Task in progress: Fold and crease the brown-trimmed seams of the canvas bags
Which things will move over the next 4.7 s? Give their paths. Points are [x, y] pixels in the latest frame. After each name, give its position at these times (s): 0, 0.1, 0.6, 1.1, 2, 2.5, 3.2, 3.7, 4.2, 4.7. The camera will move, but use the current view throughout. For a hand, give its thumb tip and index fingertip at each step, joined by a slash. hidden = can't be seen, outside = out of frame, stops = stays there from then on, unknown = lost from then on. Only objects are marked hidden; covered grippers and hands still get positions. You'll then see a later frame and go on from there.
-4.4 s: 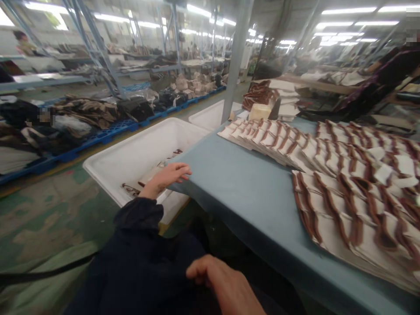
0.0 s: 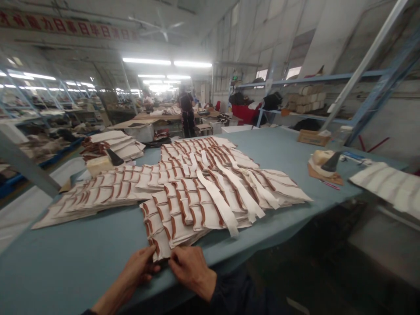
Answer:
brown-trimmed canvas bag: [159, 238] [160, 236] [151, 246] [127, 276] [132, 273] [120, 282] [126, 264] [132, 249] outside outside
brown-trimmed canvas bag: [153, 219] [154, 218] [140, 225] [116, 248] [118, 257] [113, 257] [95, 254] [116, 278] [94, 272] [94, 272]
left hand: [163, 245]/[159, 253] [165, 243]/[159, 253] [125, 251]/[129, 259] [93, 284]/[113, 275] [95, 296]/[109, 296] [58, 305]/[91, 284] [50, 312]/[67, 284] [97, 275]/[95, 274] outside/[49, 295] outside
right hand: [171, 260]/[173, 262] [173, 258]/[172, 256] [175, 245]/[176, 238] [133, 309]/[137, 269] [126, 294]/[142, 293] [134, 300]/[137, 275] [138, 243]/[140, 250] [128, 245]/[149, 243] [155, 276]/[164, 287] [161, 285]/outside

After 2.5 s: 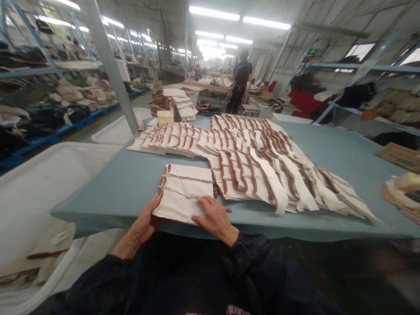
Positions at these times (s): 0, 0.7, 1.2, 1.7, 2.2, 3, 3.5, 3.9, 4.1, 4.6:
brown-trimmed canvas bag: [184, 201] [188, 191] [216, 179] [248, 242] [251, 262] [229, 279] [215, 293] [194, 268] [197, 274] [193, 285]
brown-trimmed canvas bag: [188, 182] [185, 175] [188, 196] [174, 184] stops
left hand: [162, 194]/[170, 193] [160, 195]/[159, 186] [172, 190]/[169, 189] [157, 195]/[161, 185] [207, 238]/[213, 233] [209, 259]/[202, 276] [197, 267]/[195, 282] [193, 259]/[189, 275] [190, 256]/[186, 271] [187, 258]/[183, 273]
right hand: [194, 215]/[196, 201] [202, 181]/[200, 187] [241, 170]/[241, 178] [254, 198]/[244, 211] [250, 207]/[243, 229] [213, 274]/[220, 260] [197, 259]/[207, 266] [190, 259]/[199, 266] [189, 260]/[198, 266] [185, 270]/[195, 275]

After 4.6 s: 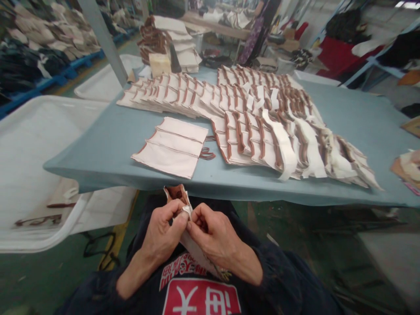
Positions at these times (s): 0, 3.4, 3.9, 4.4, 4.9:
brown-trimmed canvas bag: [192, 236] hidden hidden [188, 175] [178, 250]
white fabric strip: [249, 96] [244, 80] [244, 82] [189, 56] [191, 239]
right hand: [184, 224]/[194, 228] [243, 88]/[249, 88] [237, 75]/[239, 80] [193, 76]/[198, 102] [175, 219]/[187, 231]

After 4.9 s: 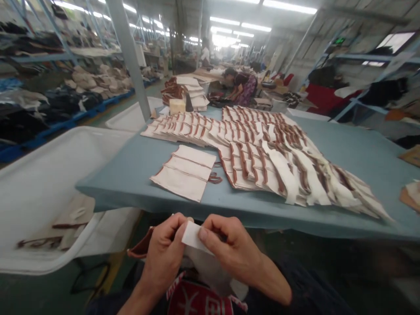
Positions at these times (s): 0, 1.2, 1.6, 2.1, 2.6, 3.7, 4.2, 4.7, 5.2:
brown-trimmed canvas bag: [197, 262] [208, 263] [205, 273] [206, 276] [207, 269] [202, 277] [205, 284] [205, 286] [195, 272]
white fabric strip: [209, 252] [224, 262] [223, 272] [222, 272] [221, 263] [219, 293] [217, 301] [211, 287] [209, 260]
left hand: [190, 221]/[182, 243] [207, 236]/[203, 263] [202, 243]/[197, 274] [204, 245]/[198, 276] [205, 245]/[206, 264] [200, 266]/[200, 281] [200, 266]/[194, 279] [193, 260]/[192, 273] [197, 249]/[198, 258]
right hand: [195, 232]/[204, 246] [214, 244]/[218, 254] [213, 253]/[218, 260] [210, 257]/[217, 264] [209, 249]/[215, 255] [203, 267]/[211, 269] [206, 268]/[209, 279] [215, 247]/[218, 257] [203, 261]/[204, 255]

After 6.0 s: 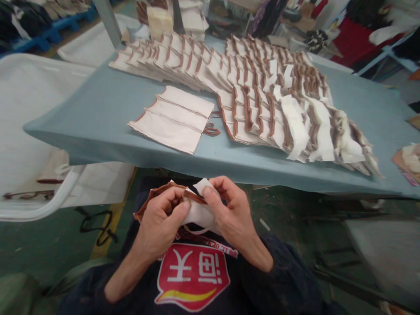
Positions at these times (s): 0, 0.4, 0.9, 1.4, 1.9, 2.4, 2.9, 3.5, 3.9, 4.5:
brown-trimmed canvas bag: [187, 210] [183, 214] [183, 216] [185, 215] [191, 220] [189, 227] [193, 227] [196, 229] [198, 226] [204, 231]
white fabric strip: [209, 199] [205, 202] [205, 205] [204, 205] [206, 220] [200, 236] [203, 236] [195, 268] [199, 259] [204, 248]
left hand: [192, 203]/[191, 206] [185, 205]/[190, 206] [182, 205]/[192, 202] [190, 199]/[189, 206] [189, 211]/[193, 217] [183, 217]/[178, 229] [183, 209]/[184, 222] [176, 214]/[185, 229] [175, 210]/[192, 216] [183, 212]/[203, 209]
right hand: [204, 187]/[206, 195] [193, 196]/[197, 204] [194, 196]/[196, 204] [192, 199]/[196, 202] [188, 199]/[199, 205] [187, 202]/[191, 210] [206, 190]/[200, 194] [175, 244]/[206, 219] [186, 216]/[215, 217] [202, 187]/[203, 215]

